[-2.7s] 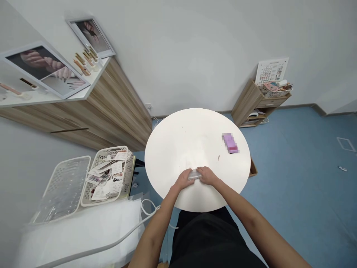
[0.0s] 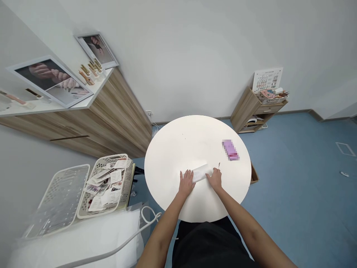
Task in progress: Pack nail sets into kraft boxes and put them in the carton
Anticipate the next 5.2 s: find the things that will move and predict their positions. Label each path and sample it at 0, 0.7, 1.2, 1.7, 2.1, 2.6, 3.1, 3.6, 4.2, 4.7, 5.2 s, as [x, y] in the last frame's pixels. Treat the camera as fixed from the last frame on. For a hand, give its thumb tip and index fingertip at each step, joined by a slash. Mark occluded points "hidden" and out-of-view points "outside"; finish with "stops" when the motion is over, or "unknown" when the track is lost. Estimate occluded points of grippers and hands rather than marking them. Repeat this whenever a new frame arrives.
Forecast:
nail set in white foam wrap: [197, 174] [192, 177] [190, 178] [194, 173] [194, 173] [193, 172] [189, 164] [189, 164] [195, 167] stops
left hand: [194, 182]/[196, 171] [191, 189]/[194, 181] [186, 181]/[185, 183] [196, 184]/[198, 179] [195, 186]/[197, 176] [194, 183]/[194, 169] [191, 177]/[191, 168] [193, 176]/[193, 166] [168, 210]/[165, 205] outside outside
right hand: [208, 173]/[211, 167] [198, 177]/[195, 171] [196, 181]/[194, 173] [199, 182]/[194, 175] [202, 185]/[195, 176] [199, 180]/[194, 177] [191, 164]/[189, 161] [197, 167]/[192, 162] [180, 182]/[173, 178] outside outside

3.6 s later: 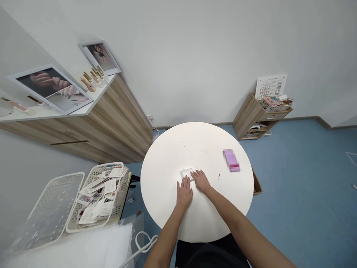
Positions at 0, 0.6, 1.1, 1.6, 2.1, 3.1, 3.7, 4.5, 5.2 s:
kraft cardboard mailer box: hidden outside outside outside outside [173, 198] [204, 190] [201, 186] [201, 188]
left hand: [190, 188]/[191, 177] [162, 227]/[159, 221] outside outside outside [174, 229]/[178, 212] [199, 216]/[203, 209] [201, 208]/[206, 200] [204, 206]/[203, 186]
right hand: [196, 178]/[190, 173] [176, 195]/[169, 191] outside outside outside [190, 209]/[179, 206] [213, 210]/[211, 211] [213, 178]/[214, 173] [213, 182]/[212, 184]

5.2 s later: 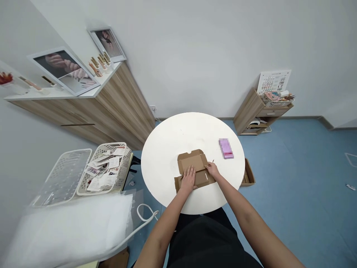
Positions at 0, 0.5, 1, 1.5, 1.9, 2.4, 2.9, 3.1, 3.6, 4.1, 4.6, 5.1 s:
kraft cardboard mailer box: [194, 170] [195, 171] [195, 171] [194, 171] [194, 171] [194, 170] [204, 168] stops
left hand: [196, 186]/[196, 168] [197, 186]/[196, 167] [197, 187]/[196, 167] [197, 187]/[196, 167] [198, 188]/[195, 167] [198, 188]/[196, 167] [207, 186]/[206, 165] [208, 185]/[208, 165] [194, 181]/[193, 182] [197, 182]/[198, 184] [192, 174]/[192, 174] [188, 179]/[186, 177]
right hand: [205, 166]/[204, 167] [208, 171]/[208, 173] [217, 169]/[215, 171] [211, 172]/[212, 182] [204, 176]/[208, 179] [207, 176]/[208, 177] [214, 187]/[208, 168] stops

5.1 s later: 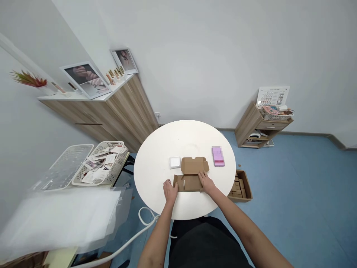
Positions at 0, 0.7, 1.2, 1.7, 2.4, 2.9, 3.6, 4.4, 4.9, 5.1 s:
nail set in white foam wrap: [175, 162] [175, 162] [175, 162] [175, 162] [175, 162] [191, 167] [194, 169] [194, 169] hidden hidden
kraft cardboard mailer box: [194, 174] [195, 174] [195, 174] [196, 167] [193, 162] [194, 162] [195, 161] [194, 162] [195, 170] [194, 173]
left hand: [176, 183]/[174, 180] [187, 181]/[185, 181] [183, 181]/[185, 180] [190, 179]/[190, 169] [174, 163]/[171, 164] [188, 171]/[188, 165] [185, 162]/[184, 160] [186, 153]/[185, 149] [181, 176]/[186, 168] [182, 183]/[185, 172]
right hand: [201, 193]/[197, 173] [201, 192]/[197, 173] [201, 193]/[197, 173] [200, 185]/[198, 166] [199, 180]/[197, 162] [198, 181]/[197, 160] [206, 162]/[207, 159] [205, 153]/[204, 154] [209, 177]/[203, 169] [207, 186]/[204, 173]

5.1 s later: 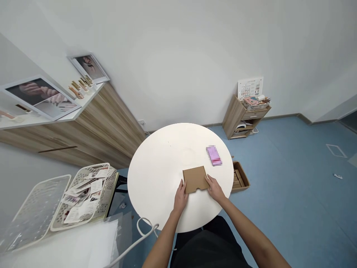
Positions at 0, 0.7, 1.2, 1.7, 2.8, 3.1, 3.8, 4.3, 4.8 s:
kraft cardboard mailer box: [196, 179] [193, 179] [192, 180] [192, 181] [205, 191] [253, 206] [270, 196] [264, 175] [248, 175]
left hand: [186, 193]/[186, 180] [184, 188]/[183, 180] [181, 177]/[181, 179] [181, 183]/[182, 179] [191, 191]/[194, 184] [229, 204]/[235, 197] [252, 203]/[244, 196] [255, 180]/[250, 181] [241, 178]/[235, 176]
right hand: [211, 188]/[205, 176] [207, 181]/[204, 173] [203, 171]/[200, 173] [206, 177]/[201, 172] [214, 192]/[214, 181] [259, 200]/[256, 202] [274, 198]/[269, 195] [262, 172]/[259, 172] [247, 176]/[245, 176]

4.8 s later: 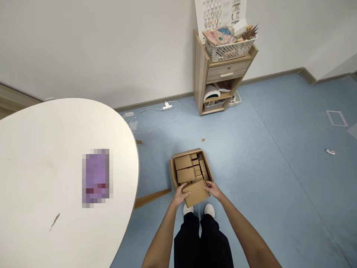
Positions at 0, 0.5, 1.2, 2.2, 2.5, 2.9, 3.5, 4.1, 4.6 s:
kraft cardboard mailer box: [196, 193] [201, 175] [200, 182] hidden hidden hidden hidden hidden hidden
left hand: [191, 191]/[187, 184] [194, 190]/[193, 186] [194, 208]/[194, 202] outside unknown
right hand: [201, 188]/[201, 183] [200, 169]/[198, 167] unknown

